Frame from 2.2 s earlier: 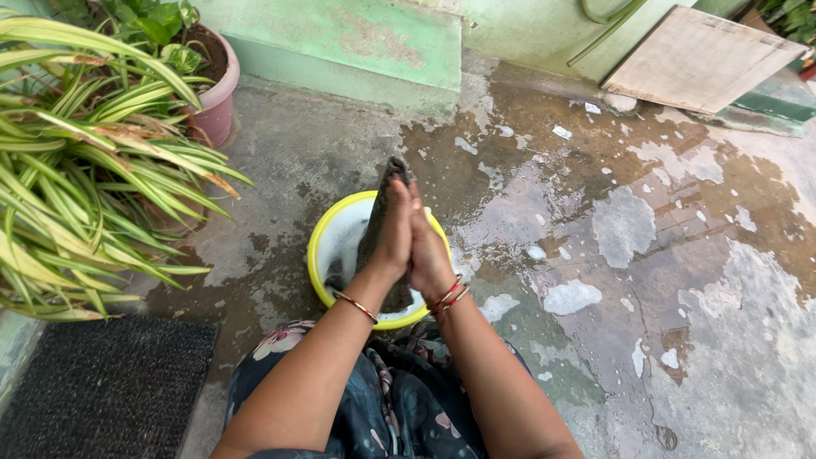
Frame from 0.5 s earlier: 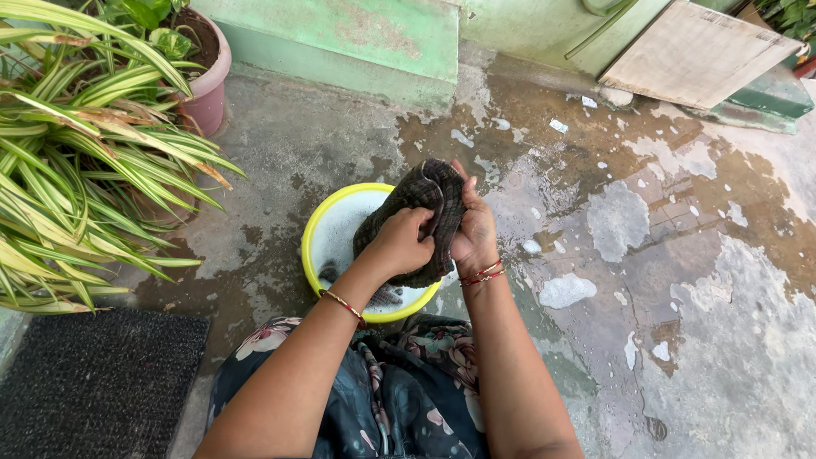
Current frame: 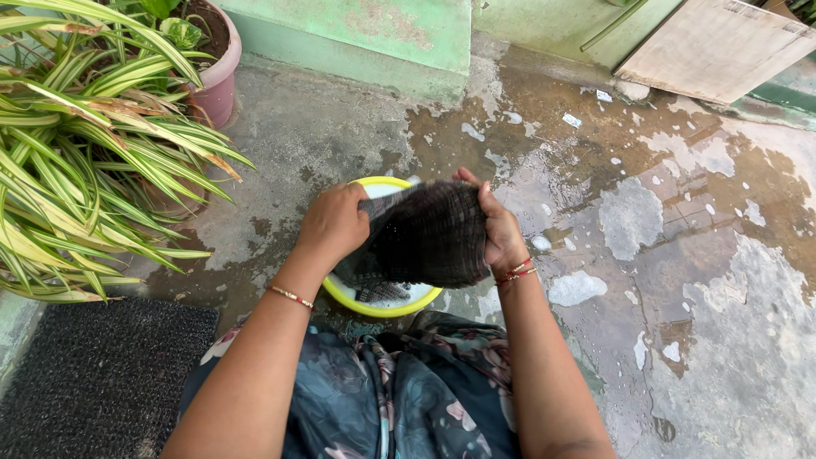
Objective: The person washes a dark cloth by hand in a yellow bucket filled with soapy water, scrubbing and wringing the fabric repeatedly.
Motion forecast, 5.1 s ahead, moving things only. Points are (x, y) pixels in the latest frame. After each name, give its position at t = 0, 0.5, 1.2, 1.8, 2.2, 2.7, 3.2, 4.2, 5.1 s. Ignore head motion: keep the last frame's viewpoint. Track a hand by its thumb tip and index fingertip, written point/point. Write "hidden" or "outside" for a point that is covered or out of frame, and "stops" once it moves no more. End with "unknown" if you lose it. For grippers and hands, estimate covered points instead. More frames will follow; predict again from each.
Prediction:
dark checked cloth: (427, 236) (429, 240) (416, 227) (395, 203) (377, 212) (389, 224) (381, 226) (367, 228) (391, 226)
left hand: (360, 211)/(361, 200) (377, 222)/(374, 212) (393, 194)/(376, 204) (425, 210)/(427, 194) (415, 200)/(415, 188) (363, 166)/(376, 170) (372, 173)/(371, 184) (352, 161)/(356, 160) (363, 161)/(355, 169)
right hand: (490, 180)/(463, 170) (480, 187)/(452, 181) (463, 179)/(433, 174) (443, 168)/(427, 142) (431, 177)/(402, 165) (423, 182)/(405, 183) (436, 196)/(430, 194) (392, 172)/(376, 178) (408, 201)/(429, 197)

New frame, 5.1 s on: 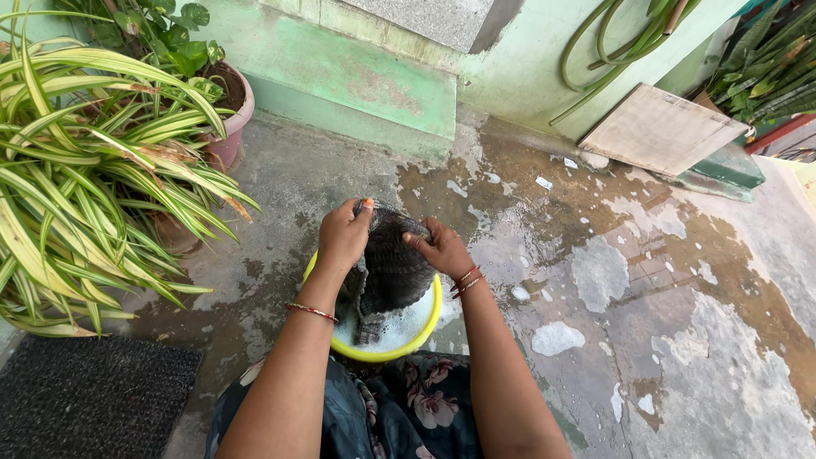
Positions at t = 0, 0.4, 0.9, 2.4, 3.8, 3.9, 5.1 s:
dark checked cloth: (393, 261) (401, 254) (368, 253) (368, 247) (392, 264) (376, 254) (407, 251)
left hand: (372, 202)/(363, 210) (372, 203)/(373, 227) (401, 220)/(393, 204) (409, 218)/(409, 201) (392, 213)/(402, 201) (411, 231)/(414, 213) (396, 212)/(414, 211)
right hand: (407, 240)/(426, 237) (431, 206)/(425, 199) (421, 214)/(391, 207) (417, 216)/(393, 216) (407, 222)/(392, 216) (426, 210)/(409, 211) (422, 223)/(410, 212)

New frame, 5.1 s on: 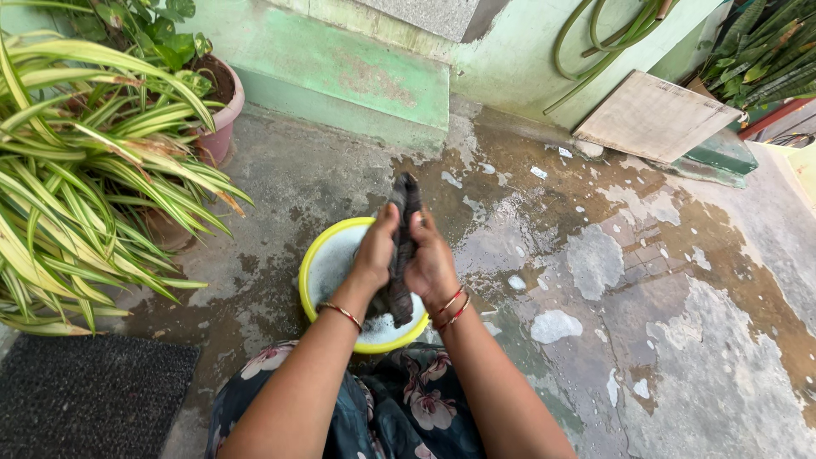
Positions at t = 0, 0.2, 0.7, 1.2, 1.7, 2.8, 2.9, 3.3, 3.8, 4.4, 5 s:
dark checked cloth: (402, 245) (397, 252) (394, 257) (378, 272) (390, 299) (423, 251) (427, 244) (428, 257) (398, 256) (405, 265) (384, 259)
left hand: (391, 205)/(409, 204) (389, 206)/(407, 199) (389, 206)/(404, 200) (374, 199)/(389, 201) (402, 235)/(406, 229) (384, 228)/(383, 220) (393, 224)/(385, 217) (412, 232)/(400, 219) (401, 213)/(414, 210) (411, 218)/(422, 231) (384, 203)/(402, 210)
right hand: (417, 216)/(405, 205) (412, 216)/(402, 200) (404, 219)/(396, 203) (385, 235)/(385, 201) (400, 239)/(396, 205) (473, 203)/(470, 204) (476, 202)/(471, 209) (485, 201)/(476, 207) (410, 206)/(399, 194) (424, 204)/(403, 211) (401, 223)/(380, 219)

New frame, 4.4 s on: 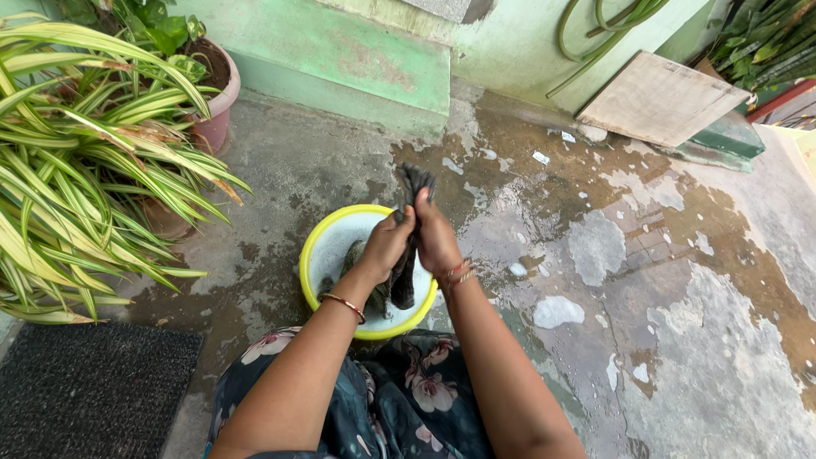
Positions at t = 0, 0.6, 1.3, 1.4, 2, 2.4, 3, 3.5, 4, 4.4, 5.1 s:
dark checked cloth: (405, 255) (383, 249) (409, 241) (395, 251) (386, 249) (387, 248) (384, 249) (386, 250) (388, 252) stops
left hand: (410, 207)/(422, 219) (383, 192)/(401, 198) (414, 217)/(422, 204) (397, 202)/(409, 195) (388, 200)/(400, 193) (393, 200)/(404, 193) (379, 199)/(394, 195) (382, 200)/(397, 192) (379, 198)/(395, 193) (396, 206)/(408, 195) (393, 200)/(407, 191)
right hand: (423, 192)/(403, 200) (400, 213)/(378, 208) (429, 190)/(402, 190) (412, 205)/(389, 202) (406, 209)/(384, 203) (404, 211)/(384, 206) (398, 213)/(379, 206) (396, 213)/(385, 196) (398, 215)/(385, 204) (406, 210)/(399, 192) (409, 206)/(391, 197)

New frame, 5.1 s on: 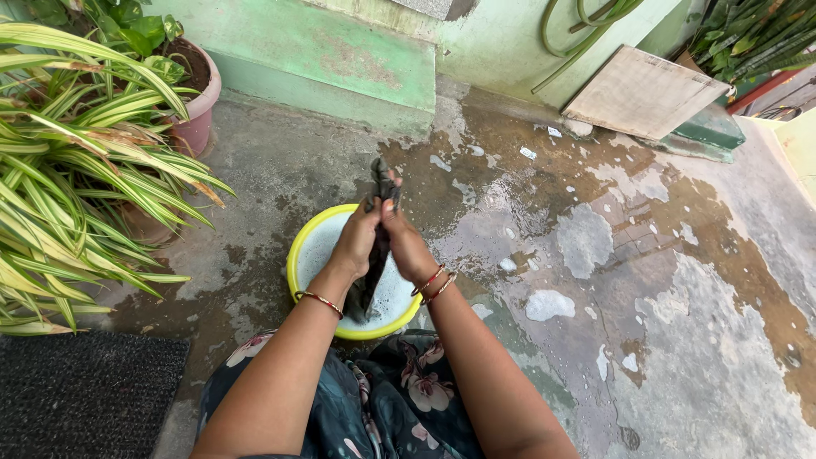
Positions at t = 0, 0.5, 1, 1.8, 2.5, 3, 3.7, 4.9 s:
dark checked cloth: (377, 252) (391, 249) (396, 239) (406, 230) (381, 248) (371, 252) (379, 240) (375, 250)
left hand: (375, 196)/(389, 187) (388, 206)/(399, 203) (381, 245)/(369, 216) (383, 212)/(382, 205) (379, 201)/(384, 202) (363, 192)/(354, 173) (405, 217)/(398, 191) (365, 193)/(365, 175)
right hand: (391, 202)/(373, 193) (397, 225)/(398, 200) (414, 194)/(414, 201) (449, 181)/(449, 182) (391, 209)/(391, 195) (384, 217)/(363, 209) (424, 189)/(391, 183) (394, 210)/(363, 207)

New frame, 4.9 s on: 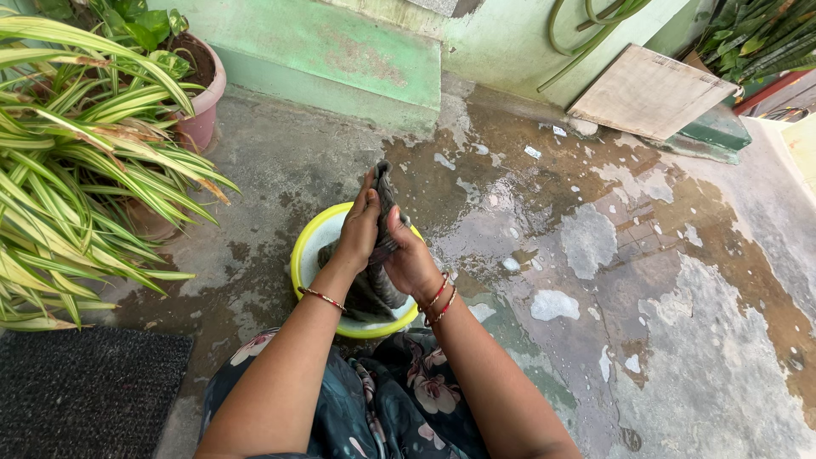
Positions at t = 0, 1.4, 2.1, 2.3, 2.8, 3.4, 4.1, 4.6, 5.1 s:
dark checked cloth: (381, 249) (391, 258) (405, 241) (398, 231) (393, 232) (408, 248) (352, 262) (401, 271) (398, 263)
left hand: (374, 191)/(373, 173) (386, 190)/(387, 169) (401, 208)/(397, 186) (421, 223)/(418, 198) (422, 229)/(419, 205) (407, 204)/(403, 184) (407, 205)/(397, 180) (410, 245)/(410, 227) (409, 226)/(387, 213)
right hand: (402, 209)/(371, 206) (414, 209)/(380, 207) (431, 203)/(394, 197) (450, 192)/(412, 192) (449, 191)/(413, 191) (435, 200)/(400, 201) (433, 195)/(395, 195) (444, 197)/(437, 195) (452, 193)/(445, 181)

